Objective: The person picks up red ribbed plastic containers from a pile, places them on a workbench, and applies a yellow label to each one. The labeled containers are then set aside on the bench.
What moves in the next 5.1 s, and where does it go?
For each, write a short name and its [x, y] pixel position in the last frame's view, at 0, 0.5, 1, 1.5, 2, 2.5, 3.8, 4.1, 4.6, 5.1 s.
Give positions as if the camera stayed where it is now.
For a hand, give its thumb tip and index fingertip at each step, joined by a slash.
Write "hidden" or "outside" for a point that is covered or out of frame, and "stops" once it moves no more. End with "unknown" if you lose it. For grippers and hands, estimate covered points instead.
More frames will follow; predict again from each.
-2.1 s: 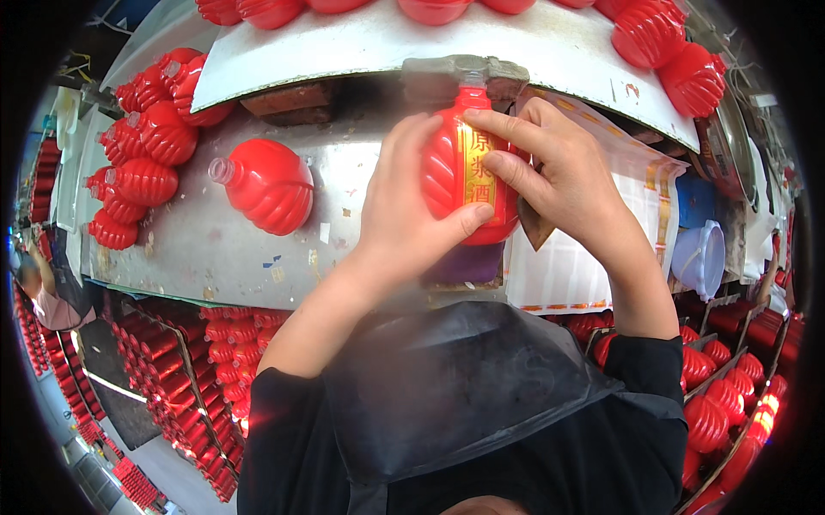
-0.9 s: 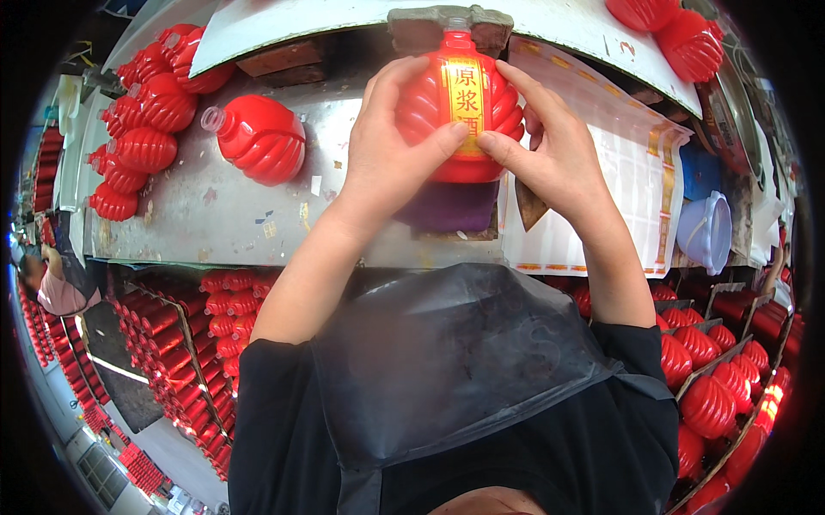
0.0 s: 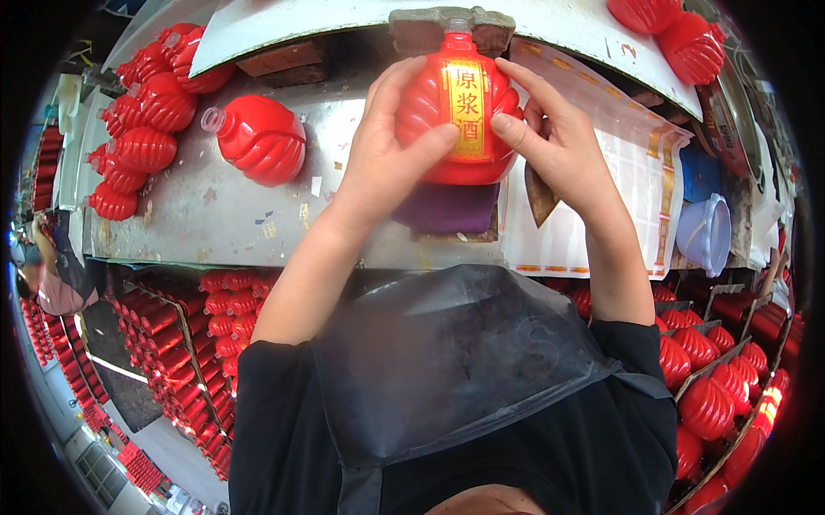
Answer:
flat brown scraper: [540, 194] [533, 197] [533, 176] [530, 170] [484, 33] [499, 129] [475, 35] [471, 140] [471, 192] [472, 42]
left hand: [449, 130]/[421, 68] [459, 138]/[418, 65] [464, 128]/[408, 48] [469, 141]/[444, 56] [461, 128]/[430, 50] [425, 93]/[422, 50] [473, 69]/[446, 61] [467, 55]/[434, 63] [464, 50]/[435, 64] [428, 50]/[435, 52]
right hand: [495, 122]/[500, 68] [485, 131]/[501, 62] [499, 96]/[475, 55] [487, 104]/[472, 58] [489, 45]/[473, 13] [506, 161]/[502, 151] [487, 31]/[478, 5] [504, 152]/[493, 145] [488, 214]/[482, 207] [482, 41]/[469, 8]

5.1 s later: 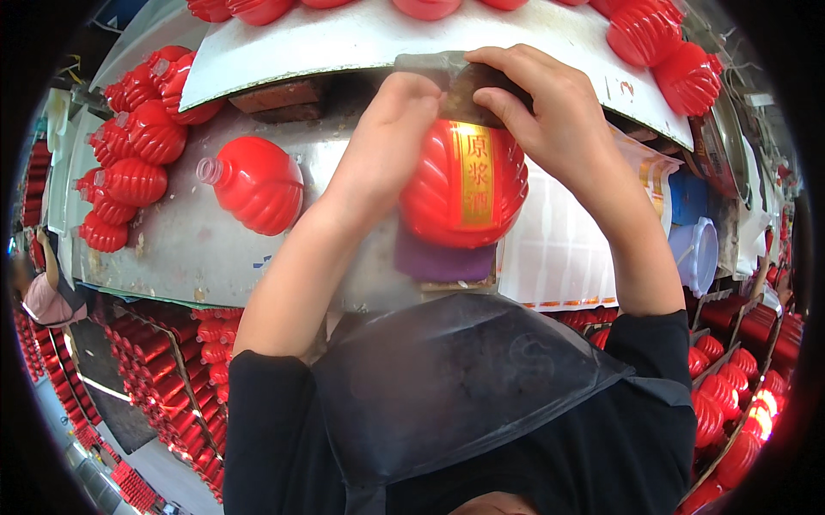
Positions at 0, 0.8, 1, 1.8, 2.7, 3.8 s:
red ribbed bottle with yellow label: [465, 178] [474, 205] [461, 197] [485, 234] [271, 375] [266, 371]
flat brown scraper: [480, 93] [496, 132] [479, 193] [591, 139] [589, 26] hidden
left hand: [432, 96]/[439, 98] [441, 132]/[448, 123] [437, 125]/[443, 111] [517, 198]/[495, 183] [268, 376]/[273, 380] [312, 334]/[309, 328]
right hand: [489, 92]/[479, 55] [522, 141]/[514, 106] [507, 212]/[490, 206] [578, 144]/[589, 110] [587, 2]/outside [277, 94]/[285, 77]

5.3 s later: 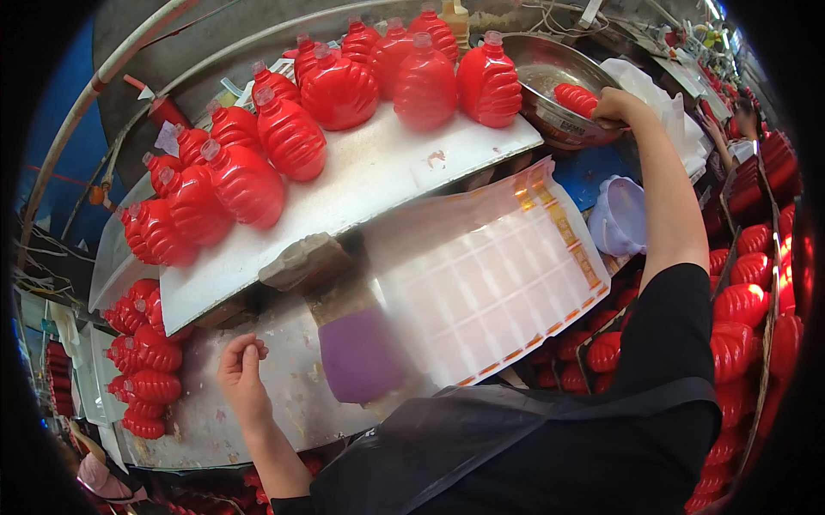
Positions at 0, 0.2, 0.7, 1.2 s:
red ribbed bottle: [579, 102] [578, 98] [593, 69] [369, 336]
flat brown scraper: [608, 122] [606, 114] [632, 103] [435, 325]
left hand: [251, 347]/[252, 337] [268, 353]/[270, 343] [319, 336]/[322, 324] [379, 354]/[342, 296]
right hand: [604, 119]/[608, 121] [600, 107]/[604, 114] [625, 53]/[629, 51] [360, 286]/[363, 276]

